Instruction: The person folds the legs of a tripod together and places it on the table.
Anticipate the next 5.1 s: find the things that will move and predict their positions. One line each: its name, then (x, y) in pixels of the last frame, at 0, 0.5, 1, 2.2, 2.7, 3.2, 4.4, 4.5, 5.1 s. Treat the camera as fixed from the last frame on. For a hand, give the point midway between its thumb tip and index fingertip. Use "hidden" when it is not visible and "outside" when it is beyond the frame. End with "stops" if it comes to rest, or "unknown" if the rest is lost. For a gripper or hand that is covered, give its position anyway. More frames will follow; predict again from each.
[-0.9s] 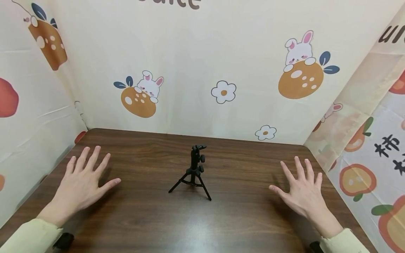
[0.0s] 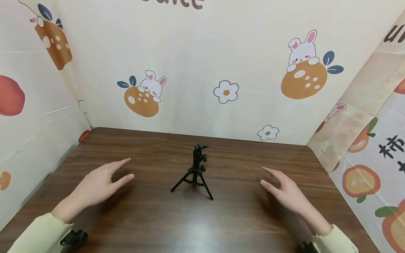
left hand: (129, 168) (147, 171) (165, 172) (187, 181) (188, 179) (188, 179) (191, 181) stops
right hand: (264, 175) (253, 174) (242, 169) (208, 151) (195, 149) (196, 149) (199, 150) stops

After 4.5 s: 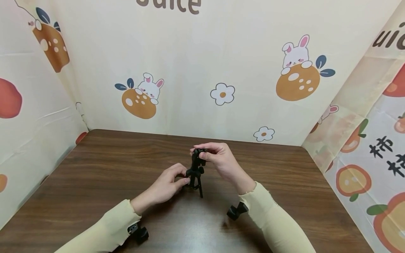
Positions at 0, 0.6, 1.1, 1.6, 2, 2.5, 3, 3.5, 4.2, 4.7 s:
right hand: (197, 151) (198, 152) (198, 152) (199, 153) (201, 157) (206, 168) (204, 182) (199, 193) stops

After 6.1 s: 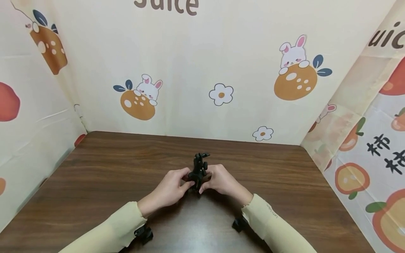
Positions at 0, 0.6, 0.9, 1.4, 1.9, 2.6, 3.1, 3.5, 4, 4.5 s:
left hand: (193, 184) (195, 180) (194, 179) (189, 178) (193, 183) (191, 184) (191, 184) (192, 183) (191, 179) (188, 177)

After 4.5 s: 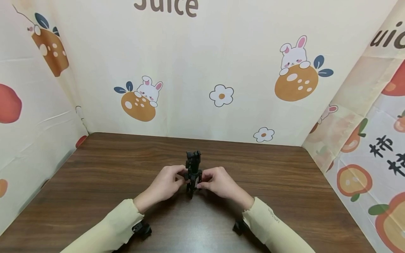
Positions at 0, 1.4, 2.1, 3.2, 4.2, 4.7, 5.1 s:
left hand: (188, 179) (189, 187) (191, 186) (188, 188) (186, 185) (179, 180) (177, 177)
right hand: (198, 187) (196, 193) (194, 185) (201, 157) (213, 153) (224, 156) (224, 166)

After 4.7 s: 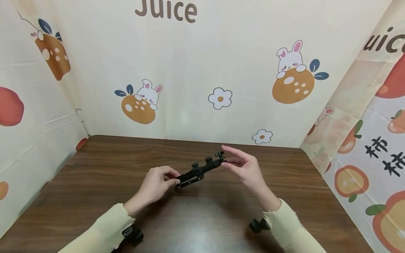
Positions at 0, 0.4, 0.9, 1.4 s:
black mini tripod: (199, 172) (198, 175) (200, 178) (201, 181)
right hand: (222, 158) (223, 167) (226, 173) (225, 179)

